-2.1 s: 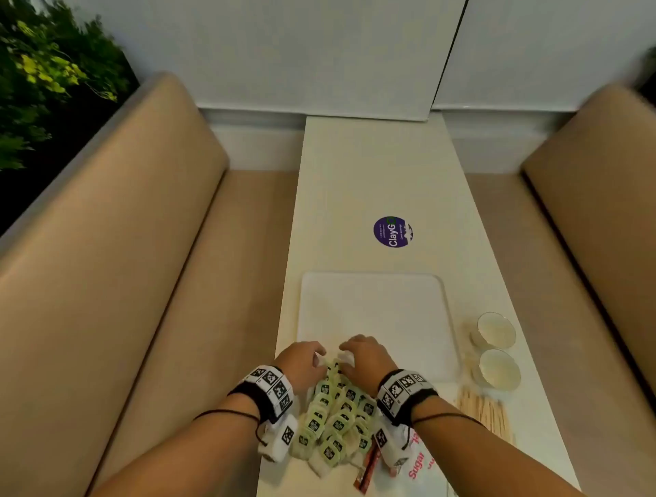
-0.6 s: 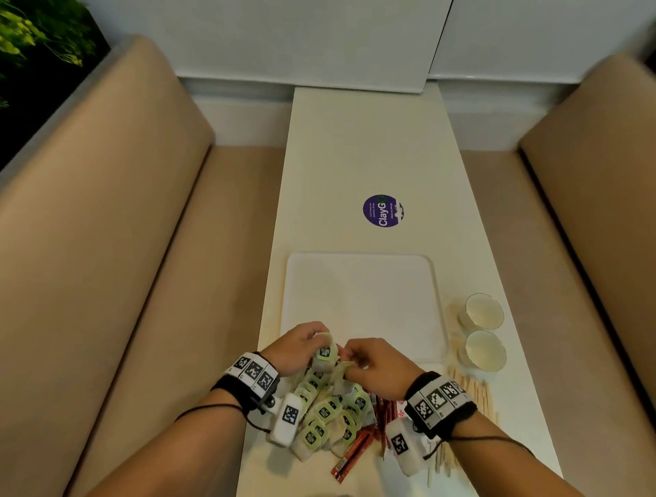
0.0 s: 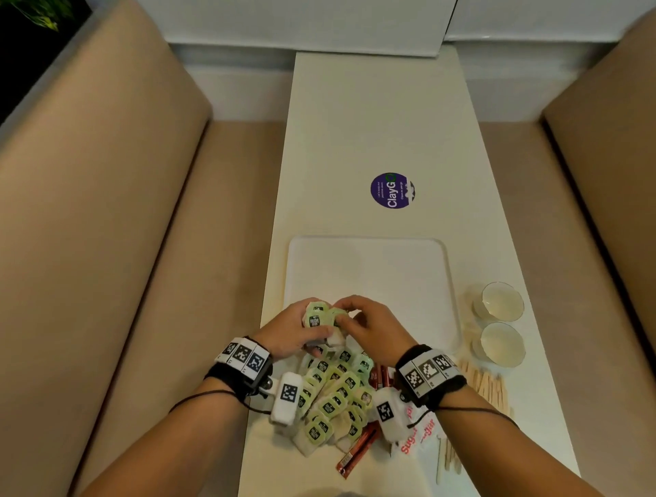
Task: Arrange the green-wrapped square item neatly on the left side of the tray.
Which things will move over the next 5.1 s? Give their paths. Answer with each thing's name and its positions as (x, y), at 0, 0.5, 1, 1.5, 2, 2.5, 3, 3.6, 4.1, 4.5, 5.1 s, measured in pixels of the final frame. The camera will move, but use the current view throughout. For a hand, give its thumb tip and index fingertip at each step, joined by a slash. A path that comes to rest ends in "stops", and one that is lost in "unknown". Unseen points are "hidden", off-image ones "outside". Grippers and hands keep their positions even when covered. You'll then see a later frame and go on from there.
green-wrapped square packet: hidden (331, 301) (318, 246) (299, 235) (298, 232) (315, 229) stops
green-wrapped square packet: hidden (318, 294) (301, 268) (289, 249) (294, 246) (299, 233) (298, 235) (300, 233) stops
green-wrapped square packet: hidden hidden hidden hidden hidden hidden hidden hidden (304, 244) (317, 244) (331, 232)
left hand: (333, 329)/(333, 314) (322, 304)/(320, 294) (299, 274)/(300, 266) (283, 250)/(285, 252) (289, 247)/(289, 247) (292, 239)/(289, 238) (298, 246)/(291, 238) (297, 248)/(288, 233) (307, 267)/(311, 243) (312, 253)/(310, 253) (307, 262)/(304, 245)
right hand: (338, 315)/(333, 309) (332, 312)/(338, 324) (322, 252)/(326, 262) (305, 242)/(307, 255) (308, 237)/(313, 254) (317, 241)/(324, 254) (321, 245)/(325, 258) (317, 243)/(327, 253) (309, 236)/(308, 246) (320, 239)/(319, 245) (336, 243)/(337, 253)

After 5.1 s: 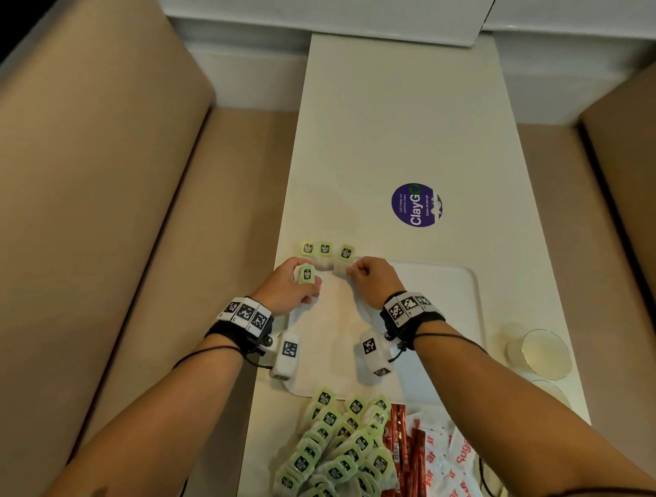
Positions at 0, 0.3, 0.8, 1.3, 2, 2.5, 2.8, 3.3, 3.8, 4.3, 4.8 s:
green-wrapped square packet: (306, 275) (304, 272) (309, 268) (317, 272) (310, 263) (306, 258) stops
green-wrapped square packet: hidden hidden hidden (296, 274) (280, 267) (282, 263) (291, 261) (323, 259) stops
left hand: (316, 291)/(313, 268) (308, 288)/(313, 268) (309, 268)/(318, 265) (310, 275)/(311, 272) (287, 280)/(293, 263) (290, 269)/(286, 254) (288, 267)/(299, 256) (300, 271)/(308, 257) (296, 281)/(309, 269) stops
right hand: (351, 268)/(352, 280) (352, 262)/(353, 277) (347, 263)/(355, 274) (327, 268)/(326, 277) (319, 271)/(320, 285) (309, 266)/(316, 283) (309, 266)/(311, 278) (333, 270)/(332, 288) (329, 273)/(335, 286) (333, 269)/(344, 270) (346, 266)/(353, 269)

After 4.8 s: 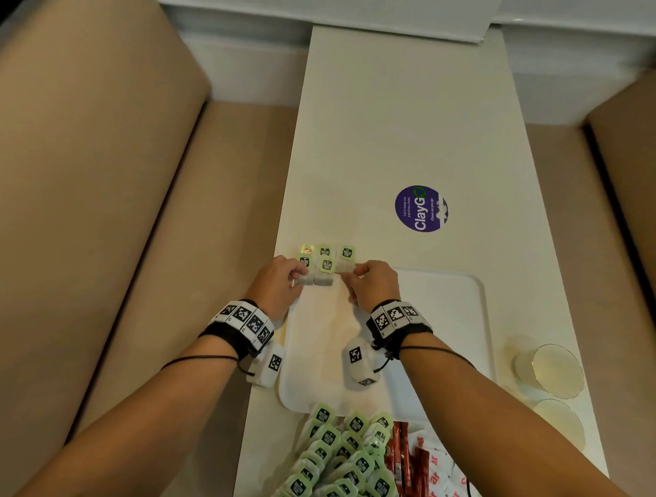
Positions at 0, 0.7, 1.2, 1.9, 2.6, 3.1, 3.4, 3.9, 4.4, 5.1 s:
green-wrapped square packet: hidden hidden hidden hidden hidden (346, 349) (347, 325) (350, 287) (349, 267) (346, 264)
green-wrapped square packet: hidden hidden hidden hidden hidden hidden (332, 312) (316, 278) (311, 271) (313, 276)
left hand: (297, 286)/(305, 275) (326, 388)/(327, 366) (323, 430)/(323, 422) (333, 411)/(335, 414) (332, 350)/(349, 367) (351, 362)/(349, 341) (343, 334)/(340, 316) (319, 290)/(323, 285) (313, 281)/(316, 277) (307, 282)/(315, 279)
right hand: (347, 272)/(354, 276) (364, 390)/(366, 390) (377, 432)/(378, 432) (386, 416)/(378, 424) (344, 363)/(336, 365) (346, 358)/(358, 332) (353, 341)/(353, 347) (356, 301)/(359, 311) (353, 280)/(350, 290) (354, 276)/(354, 292)

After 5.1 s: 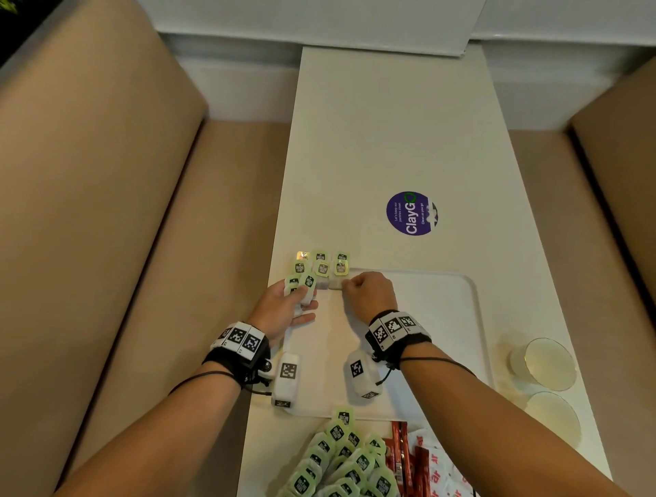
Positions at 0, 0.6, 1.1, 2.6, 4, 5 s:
green-wrapped square packet: (293, 285) (289, 292) (262, 280) (292, 291) (319, 276) (319, 274)
green-wrapped square packet: hidden hidden (259, 272) hidden (289, 286) (298, 289)
left hand: (303, 288)/(311, 285) (306, 290)/(309, 286) (273, 292)/(275, 276) (305, 292)/(307, 288) (297, 300)/(302, 288) (311, 301)/(311, 278)
right hand: (348, 281)/(349, 296) (314, 301)/(321, 313) (312, 292)/(312, 309) (317, 272)/(313, 279) (322, 281)/(330, 286) (323, 280)/(323, 275)

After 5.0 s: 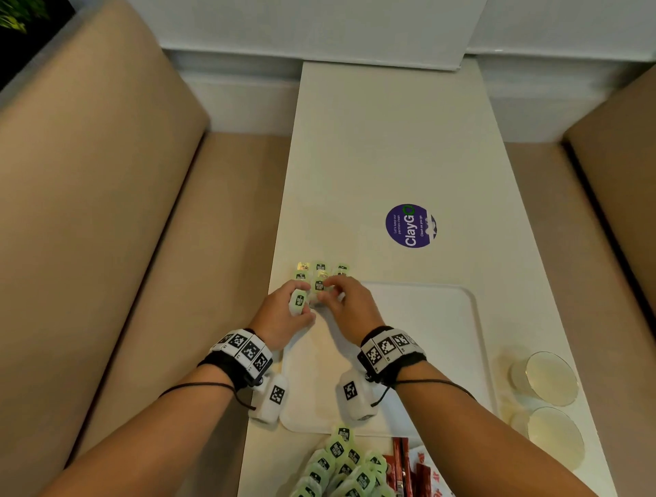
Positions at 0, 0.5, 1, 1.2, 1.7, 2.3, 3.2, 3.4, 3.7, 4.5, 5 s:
green-wrapped square packet: (298, 301) (311, 297) (328, 292) (341, 287) stops
left hand: (311, 313)/(311, 291) (313, 310)/(313, 300) (318, 300)/(315, 305) (318, 303)/(315, 301) (305, 308)/(314, 302) (304, 300)/(300, 280) (294, 324)/(289, 296) (301, 358)/(300, 335) (325, 421)/(328, 399) (338, 466)/(336, 465) (341, 418)/(336, 427)
right hand: (323, 292)/(323, 288) (322, 292)/(322, 297) (333, 306)/(337, 317) (348, 299)/(347, 309) (349, 299)/(353, 311) (340, 295)/(354, 282) (347, 304)/(363, 301) (355, 334)/(364, 331) (345, 414)/(343, 399) (352, 455)/(356, 447) (375, 430)/(373, 426)

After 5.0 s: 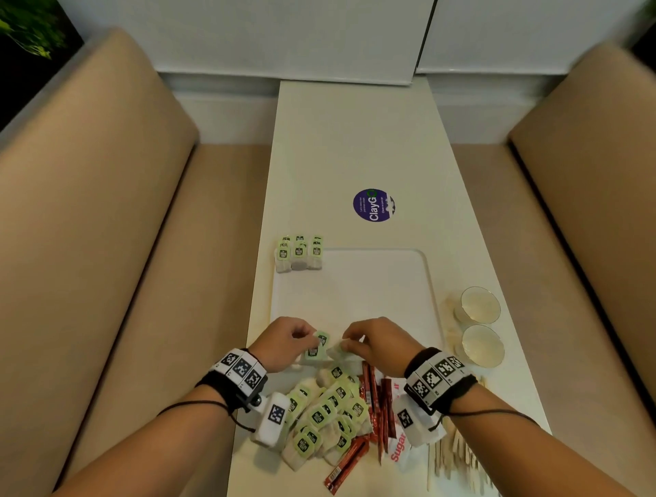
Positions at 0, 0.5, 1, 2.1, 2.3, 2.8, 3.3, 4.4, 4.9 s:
green-wrapped square packet: hidden hidden (313, 309) (283, 262) (281, 262) (281, 258) (281, 258) (281, 258) hidden
green-wrapped square packet: hidden hidden hidden (259, 271) (263, 269) (273, 264) (295, 255) (297, 259) hidden
green-wrapped square packet: hidden hidden hidden hidden hidden (262, 267) (268, 270) (278, 268) (299, 259)
green-wrapped square packet: hidden hidden hidden (251, 265) (251, 266) (253, 268) (257, 269) (269, 266) (277, 263)
left hand: (317, 340)/(314, 347) (321, 316)/(325, 321) (313, 316)/(314, 313) (260, 282)/(268, 272) (265, 278)/(270, 271) (274, 269)/(274, 268) (275, 270)/(278, 271) (284, 271)/(288, 269) (295, 268)/(296, 264)
right hand: (342, 340)/(342, 342) (324, 317)/(320, 320) (316, 300)/(315, 295) (288, 273)/(291, 282) (289, 272)/(294, 280) (283, 265)/(291, 281) (299, 265)/(303, 279) (291, 269)/(298, 277) (300, 269)/(304, 278)

